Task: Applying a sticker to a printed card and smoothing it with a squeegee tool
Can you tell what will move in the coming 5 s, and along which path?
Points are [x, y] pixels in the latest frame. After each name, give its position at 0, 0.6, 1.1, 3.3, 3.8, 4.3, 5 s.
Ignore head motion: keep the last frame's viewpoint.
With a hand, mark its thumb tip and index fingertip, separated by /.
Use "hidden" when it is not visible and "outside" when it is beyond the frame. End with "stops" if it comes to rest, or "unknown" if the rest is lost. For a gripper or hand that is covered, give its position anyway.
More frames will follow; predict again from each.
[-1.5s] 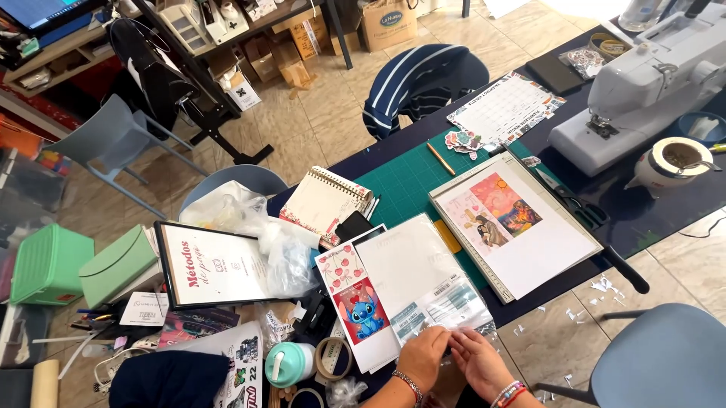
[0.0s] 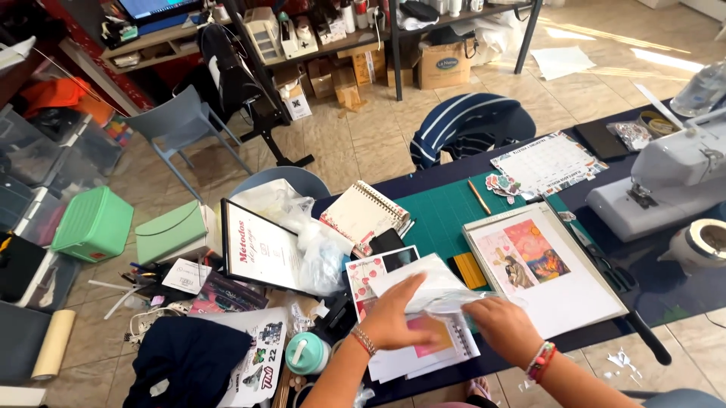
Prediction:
clear plastic pack of adhesive sheets with label: [420, 286] [420, 290] [397, 264] [456, 222] stops
clear sticker sheet with white backing: [456, 301] [458, 261] [601, 226] hidden [467, 271] [512, 239] [524, 228]
printed sheet with two pink illustrations: [538, 270] [538, 270] [538, 270] [566, 250] [545, 283] [585, 232] [640, 188]
left hand: [437, 342]/[425, 274] [403, 302]/[406, 299] [376, 287]/[388, 272] unknown
right hand: [474, 320]/[464, 309] [502, 257]/[492, 252] [692, 205]/[691, 204] [614, 272]/[611, 270] [581, 319]/[597, 305] [580, 246]/[578, 242] [532, 227]/[520, 217]

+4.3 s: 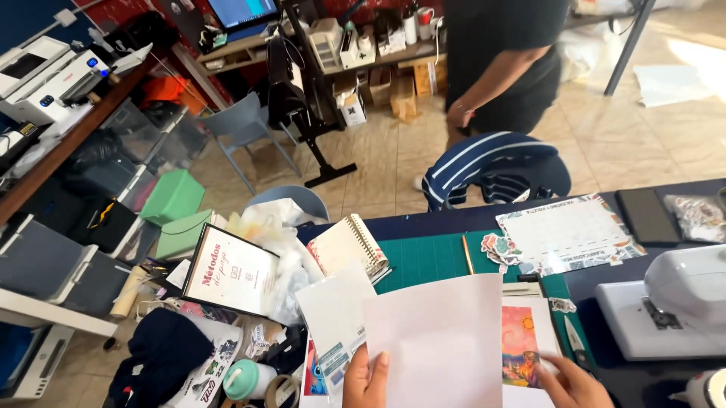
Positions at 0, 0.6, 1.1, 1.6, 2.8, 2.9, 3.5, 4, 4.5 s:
clear sticker sheet with white backing: [436, 346] [428, 346] [459, 365] [499, 389] [490, 399] [490, 398] [490, 401] stops
left hand: [384, 354]/[383, 331] [411, 341]/[406, 302] unknown
right hand: [536, 368]/[543, 360] [458, 340]/[448, 323] unknown

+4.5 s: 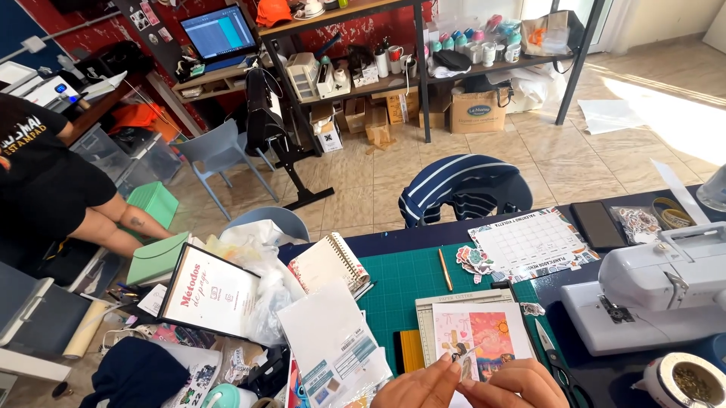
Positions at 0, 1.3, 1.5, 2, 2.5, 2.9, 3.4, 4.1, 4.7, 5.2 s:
clear sticker sheet with white backing: [459, 397] [461, 404] [461, 404] outside [462, 407] [462, 405] [461, 402] [460, 404] outside outside
left hand: [467, 407]/[458, 364] outside/[458, 373] outside/[457, 375] [464, 406]/[456, 376] outside/[459, 375] outside/[461, 377] [463, 407]/[459, 374] outside/[457, 373] outside/[457, 377] outside/[458, 382]
right hand: [462, 388]/[465, 377] [461, 391]/[464, 386] [462, 395]/[464, 387] [462, 398]/[463, 391] [463, 398]/[464, 388] [466, 392]/[463, 388] [462, 391]/[462, 385] [462, 389]/[461, 385] [462, 393]/[463, 389] [462, 399]/[462, 394]

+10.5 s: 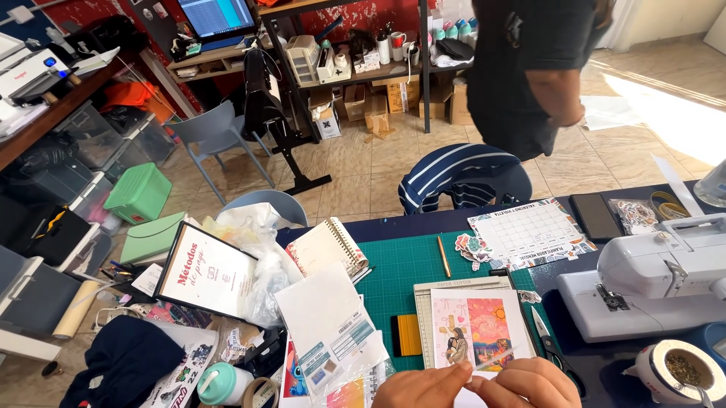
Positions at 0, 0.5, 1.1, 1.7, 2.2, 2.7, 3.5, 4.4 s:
clear sticker sheet with white backing: [468, 398] [457, 400] [511, 356] [534, 338] [441, 364] [373, 352] [361, 379] outside
left hand: [476, 404]/[470, 366] [466, 369]/[470, 378] [466, 331]/[475, 329] outside/[480, 360] [405, 382]/[432, 346] [373, 379]/[395, 325] [323, 361]/[361, 307] [372, 403]/[434, 362]
right hand: [481, 374]/[471, 374] [477, 380]/[475, 385] [559, 380]/[548, 354] [580, 360]/[562, 334] [507, 324]/[521, 328] [391, 387]/[387, 365] outside [406, 377]/[423, 385]

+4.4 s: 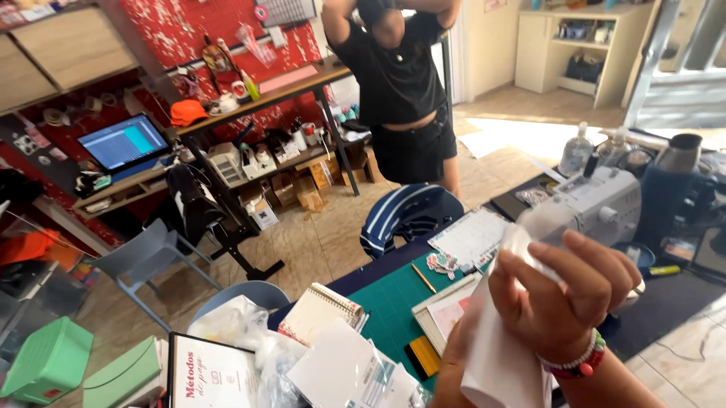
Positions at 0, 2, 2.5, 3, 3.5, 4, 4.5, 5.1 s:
clear sticker sheet with white backing: [505, 334] [496, 346] [498, 385] [511, 375] [495, 347] [490, 340] [488, 332] [493, 341]
left hand: [468, 338]/[488, 302] [435, 324]/[446, 313] [451, 390]/[442, 378] [477, 381]/[468, 373] [455, 350]/[453, 352] [448, 345]/[441, 342] [445, 337]/[438, 329] [448, 337]/[441, 331]

